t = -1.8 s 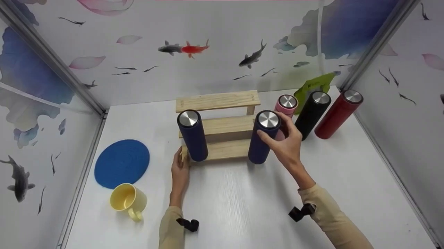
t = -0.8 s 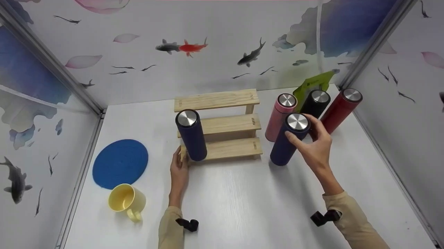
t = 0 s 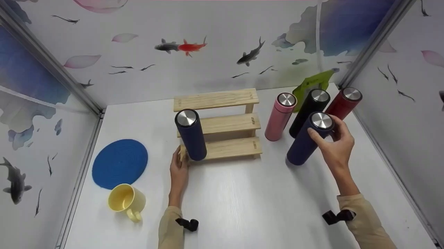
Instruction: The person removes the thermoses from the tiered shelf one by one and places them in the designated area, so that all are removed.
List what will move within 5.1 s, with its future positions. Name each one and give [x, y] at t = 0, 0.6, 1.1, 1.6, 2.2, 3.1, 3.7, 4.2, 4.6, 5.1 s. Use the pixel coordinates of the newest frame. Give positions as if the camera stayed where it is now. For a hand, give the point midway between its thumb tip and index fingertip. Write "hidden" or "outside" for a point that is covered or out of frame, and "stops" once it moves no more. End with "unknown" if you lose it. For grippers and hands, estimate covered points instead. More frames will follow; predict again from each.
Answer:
navy blue thermos: [309, 138] [326, 137] [339, 135] [345, 134] stops
right hand: [321, 124] [340, 121] [355, 119] [364, 118] [363, 118] [372, 108] [348, 106] [321, 106] [300, 109] [274, 117]

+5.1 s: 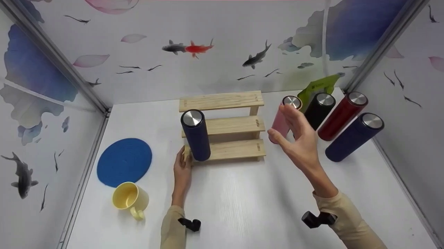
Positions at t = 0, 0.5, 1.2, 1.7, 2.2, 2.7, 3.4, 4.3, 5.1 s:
navy blue thermos: [197, 136] [197, 136] [197, 136] [197, 136] [197, 135] [197, 135] [204, 134] [219, 136] [238, 140]
right hand: [280, 120] [252, 125] [219, 133] [206, 131] [199, 122] [197, 122] [206, 119] [224, 121] [244, 127]

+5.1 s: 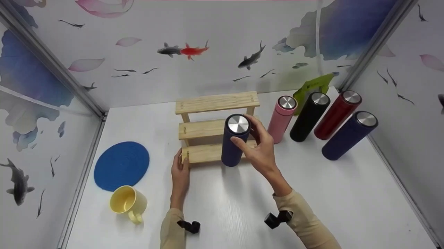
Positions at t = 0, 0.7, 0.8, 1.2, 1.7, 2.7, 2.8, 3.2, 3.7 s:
navy blue thermos: [234, 140] [252, 140] [255, 140] [267, 139] [277, 139] [297, 140] [300, 140] [307, 139] [315, 137]
right hand: [240, 127] [261, 128] [265, 128] [277, 127] [288, 126] [311, 125] [313, 125] [322, 124] [329, 123]

